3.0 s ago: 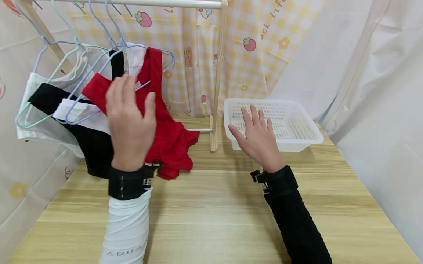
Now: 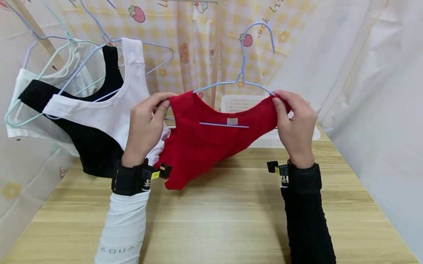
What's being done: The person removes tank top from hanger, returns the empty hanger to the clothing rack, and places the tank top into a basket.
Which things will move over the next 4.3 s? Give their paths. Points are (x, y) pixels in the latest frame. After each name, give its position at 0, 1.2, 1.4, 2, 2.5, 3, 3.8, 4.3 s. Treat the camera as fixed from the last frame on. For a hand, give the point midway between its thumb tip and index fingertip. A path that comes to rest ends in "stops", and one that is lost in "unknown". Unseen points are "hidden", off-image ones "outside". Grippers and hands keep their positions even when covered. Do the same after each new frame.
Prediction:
red tank top: (205, 143) (201, 152) (201, 152) (204, 151) (200, 165) (197, 167) stops
blue wire hanger: (241, 80) (174, 103) (171, 102) (161, 95) (161, 90) (156, 89) (189, 104) (213, 80)
left hand: (168, 98) (167, 105) (165, 105) (157, 100) (159, 96) (152, 92) (180, 108) (141, 100)
right hand: (273, 93) (254, 104) (261, 103) (267, 103) (225, 128) (224, 131) (244, 109) (263, 99)

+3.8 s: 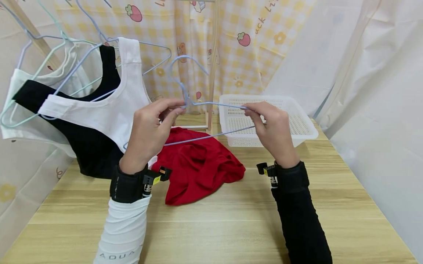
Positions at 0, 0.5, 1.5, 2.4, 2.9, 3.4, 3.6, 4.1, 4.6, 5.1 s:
red tank top: (198, 166) (198, 166) (198, 166) (198, 166) (198, 166) (198, 166) (198, 166) (187, 167) (181, 165) (202, 167)
blue wire hanger: (188, 103) (212, 79) (144, 29) (203, 43) stops
left hand: (178, 108) (139, 99) (91, 83) (155, 80) (145, 82) (128, 78) (127, 78) (129, 79) (127, 82) (132, 82)
right hand: (243, 109) (262, 98) (269, 93) (266, 94) (250, 99) (184, 133) (178, 155) (178, 163) (181, 165) (200, 155)

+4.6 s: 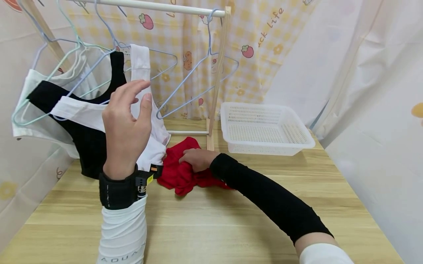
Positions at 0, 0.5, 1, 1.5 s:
red tank top: (185, 169) (208, 170) (253, 118) (274, 105)
right hand: (183, 169) (204, 159) (249, 105) (278, 91)

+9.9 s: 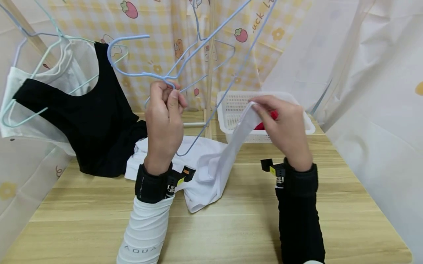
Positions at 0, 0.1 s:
right hand: (250, 103) (241, 109)

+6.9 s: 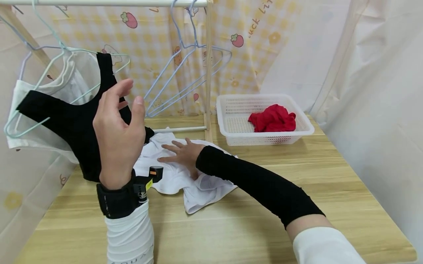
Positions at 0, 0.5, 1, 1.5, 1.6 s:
white tank top: (185, 175) (183, 178) (184, 178) (208, 153) (216, 143)
right hand: (172, 172) (171, 172) (180, 172) (205, 140) (213, 128)

